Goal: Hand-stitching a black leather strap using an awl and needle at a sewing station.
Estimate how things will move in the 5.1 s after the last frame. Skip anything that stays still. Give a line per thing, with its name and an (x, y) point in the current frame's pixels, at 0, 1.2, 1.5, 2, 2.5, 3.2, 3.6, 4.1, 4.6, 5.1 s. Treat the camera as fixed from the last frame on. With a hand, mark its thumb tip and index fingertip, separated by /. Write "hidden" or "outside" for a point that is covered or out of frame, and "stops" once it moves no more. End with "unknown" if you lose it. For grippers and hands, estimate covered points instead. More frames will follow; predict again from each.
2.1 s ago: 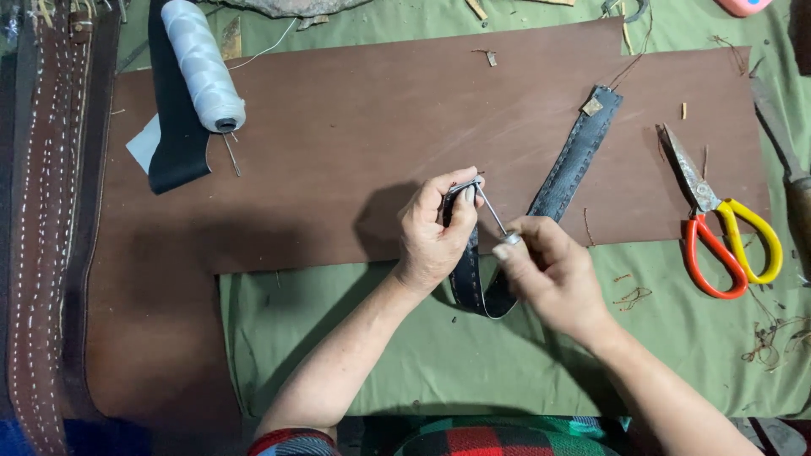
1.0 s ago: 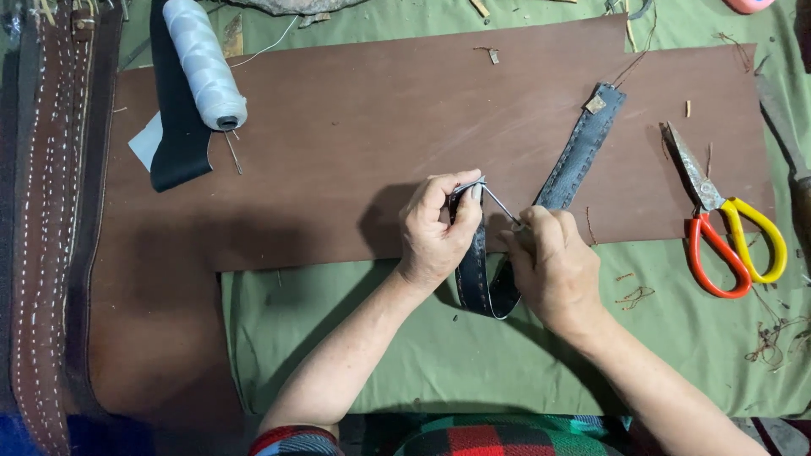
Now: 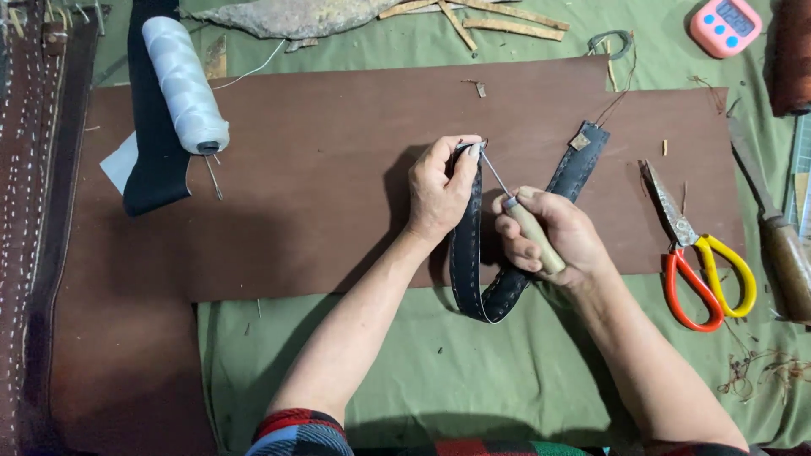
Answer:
wooden-handled awl: (520, 217) (518, 202) (514, 206) (518, 207) (521, 200) (519, 200) (515, 202) (519, 203) (532, 201) (527, 206)
left hand: (471, 147)/(476, 137) (473, 152)/(482, 134) (470, 153)/(479, 140) (468, 151)/(477, 139) (475, 153)/(476, 142) (470, 146)/(471, 134) (468, 147)/(468, 126) (466, 148)/(463, 128) (463, 147)/(459, 128) (472, 153)/(465, 133)
right hand: (518, 197)/(503, 199) (506, 214)/(521, 198) (507, 218)/(522, 197) (521, 198)/(518, 209) (505, 208)/(526, 176) (515, 203)/(522, 189) (516, 197)/(514, 206) (526, 197)/(522, 211) (537, 197)/(533, 206) (493, 162)/(491, 153)

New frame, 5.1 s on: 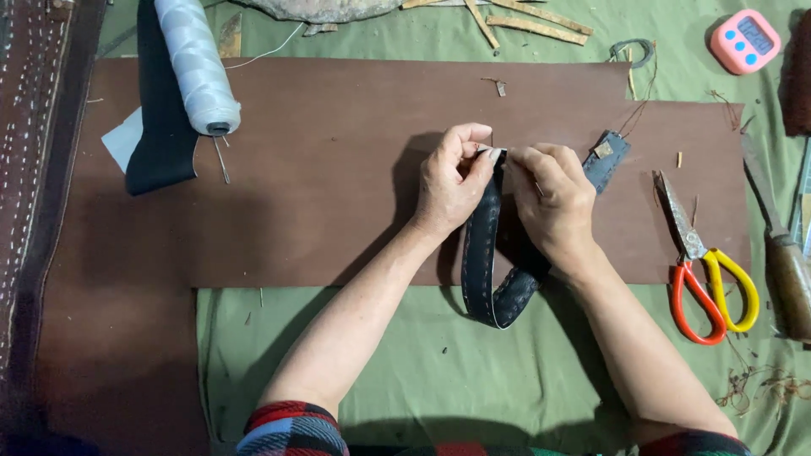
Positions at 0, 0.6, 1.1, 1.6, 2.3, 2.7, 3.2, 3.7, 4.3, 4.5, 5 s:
left hand: (491, 151)/(485, 131) (500, 154)/(493, 138) (502, 160)/(495, 140) (500, 158)/(492, 141) (500, 157)/(492, 140) (499, 160)/(491, 140) (500, 159)/(490, 140) (501, 162)/(494, 140) (514, 167)/(514, 157) (515, 162)/(516, 153) (492, 156)/(494, 145)
right hand: (513, 162)/(512, 153) (527, 151)/(523, 156) (524, 159)/(516, 151) (540, 156)/(539, 145) (519, 167)/(523, 141) (583, 133)/(578, 130) (523, 161)/(518, 163) (552, 144)/(552, 126) (524, 161)/(520, 162) (523, 160)/(520, 161) (516, 228)/(522, 186)

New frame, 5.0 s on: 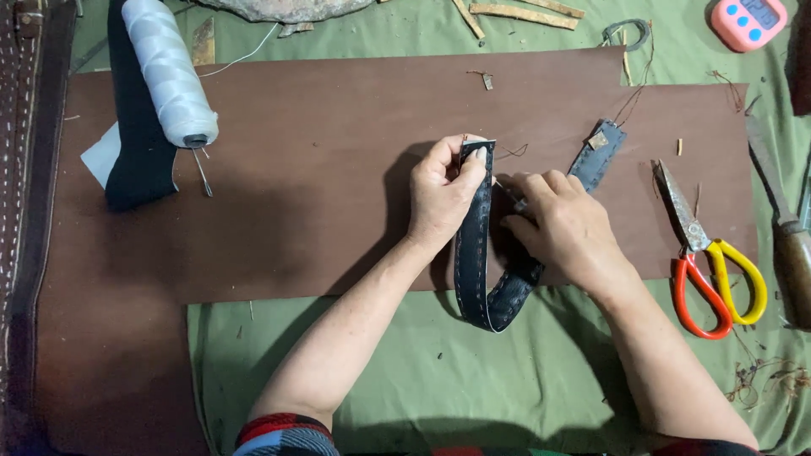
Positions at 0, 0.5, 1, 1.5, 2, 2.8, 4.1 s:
wooden-handled awl: (520, 204) (592, 164) (573, 184) (566, 191) hidden hidden hidden
left hand: (480, 154)/(482, 142) (481, 153)/(487, 142) (521, 182)/(524, 169) (519, 183)/(522, 172) (526, 188)/(527, 183) (527, 187)/(531, 184) (546, 197)/(542, 209)
right hand: (509, 228)/(514, 183) (602, 176)/(582, 153) (542, 168)/(535, 157) (535, 177)/(528, 172) (528, 186)/(523, 181) (546, 204)/(541, 199) (549, 209)/(548, 220)

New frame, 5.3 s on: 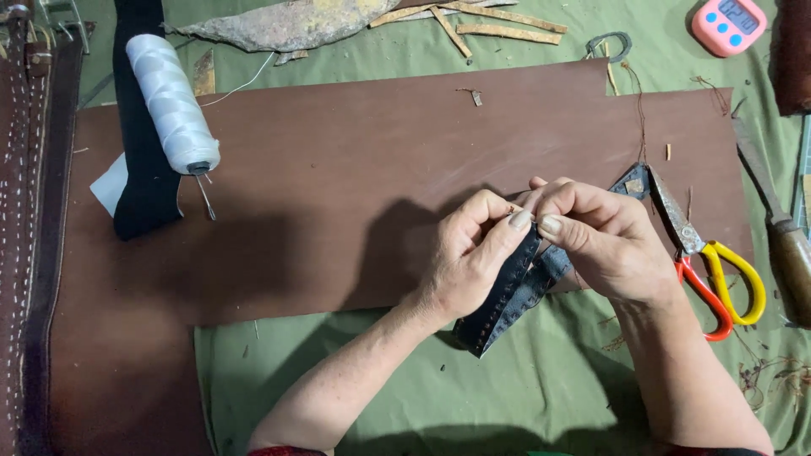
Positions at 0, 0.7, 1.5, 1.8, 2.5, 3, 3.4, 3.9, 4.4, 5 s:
black stitched leather strap: (479, 336) (488, 348) (548, 343) (550, 346) (540, 340) (544, 331) (539, 326) (532, 323) (510, 331) (513, 343)
left hand: (521, 217)/(519, 231) (527, 216)/(529, 223) (547, 199)/(547, 208) (548, 207)/(548, 215) (549, 184)/(548, 190) (536, 192)/(533, 203) (524, 197)/(520, 207) (521, 178)/(522, 190) (509, 198)/(512, 211) (521, 221)/(519, 235)
right hand: (545, 227)/(551, 236) (534, 225)/(540, 235) (566, 184)/(547, 202) (565, 192)/(548, 213) (578, 181)/(556, 202) (563, 192)/(547, 214) (548, 190)/(533, 211) (562, 172)/(544, 197) (564, 226)/(552, 222) (560, 238)/(571, 243)

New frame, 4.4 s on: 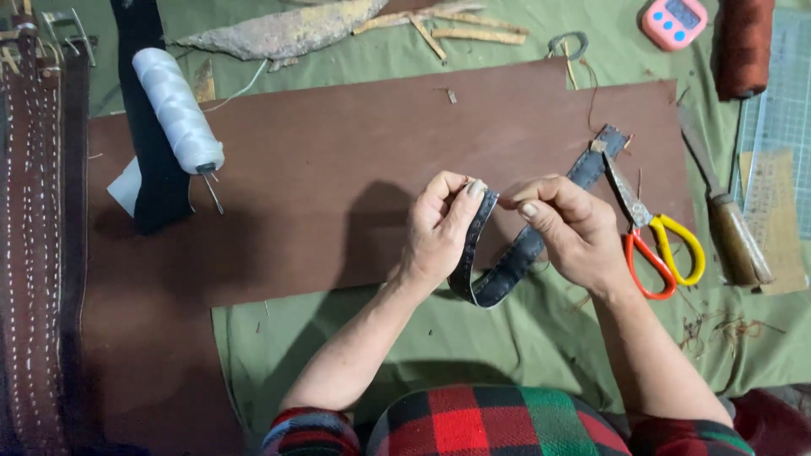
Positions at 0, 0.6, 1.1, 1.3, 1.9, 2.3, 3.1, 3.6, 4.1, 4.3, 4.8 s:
black stitched leather strap: (480, 293) (482, 302) (485, 317) (485, 329) (493, 337) (487, 325) (492, 337) (487, 334) (486, 332) stops
wooden-handled awl: hidden hidden (501, 242) (496, 248) (505, 266) (497, 255) hidden hidden hidden hidden hidden
left hand: (476, 183)/(480, 194) (485, 202)/(485, 213) (471, 207)/(483, 209) (470, 216)/(484, 220) (475, 228)/(490, 231) (469, 214)/(482, 218) (476, 220)/(489, 224) (502, 244)/(511, 251) (509, 241)/(516, 248) (509, 241)/(513, 248) (502, 237)/(501, 252)
right hand: (517, 205)/(509, 201) (508, 214)/(518, 217) (498, 240)/(481, 225) (491, 256)/(483, 238) (502, 270)/(491, 259) (493, 260)/(482, 251) (495, 257)/(474, 262) (547, 270)/(536, 228) (546, 242)/(531, 239) (539, 239)/(528, 234) (520, 226)/(524, 229)

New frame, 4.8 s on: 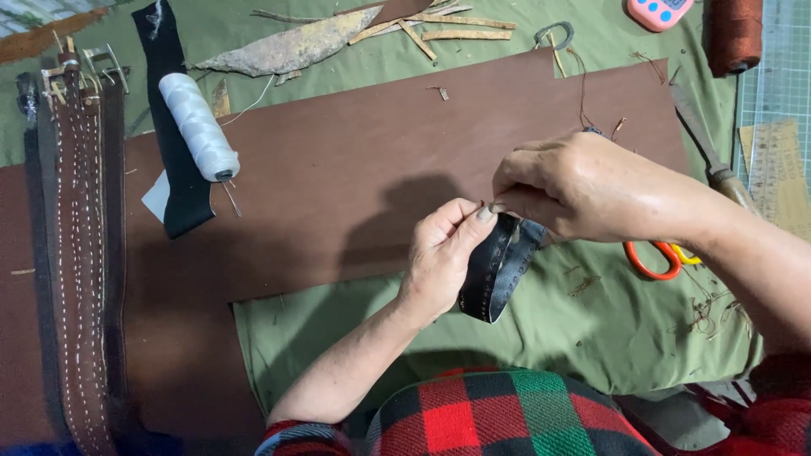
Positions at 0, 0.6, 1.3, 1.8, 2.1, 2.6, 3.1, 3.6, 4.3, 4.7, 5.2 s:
black stitched leather strap: (485, 303) (487, 298) (488, 300) (484, 298) (478, 297) (473, 311) (475, 312) (456, 296) (457, 299) (457, 296) (471, 283)
wooden-handled awl: hidden hidden hidden (491, 187) (490, 188) (510, 243) (534, 250) (545, 234) (539, 235) (530, 242) (536, 252)
left hand: (490, 213)/(492, 229) (508, 230)/(494, 225) (502, 228)/(491, 223) (477, 208)/(479, 193) (480, 215)/(472, 200) (489, 269)/(487, 242) (487, 266)/(491, 241) (465, 248)/(483, 248) (461, 249)/(475, 245) (466, 257)/(479, 248) (476, 270)/(473, 251)
right hand: (504, 201)/(509, 204) (502, 201)/(506, 208) (502, 204)/(502, 201) (485, 242)/(491, 238) (483, 256)/(484, 256) (503, 272)/(487, 245) (523, 263)/(515, 250) (544, 226)/(551, 214) (529, 249)/(540, 217) (520, 255)/(522, 225) (526, 267)/(524, 238)

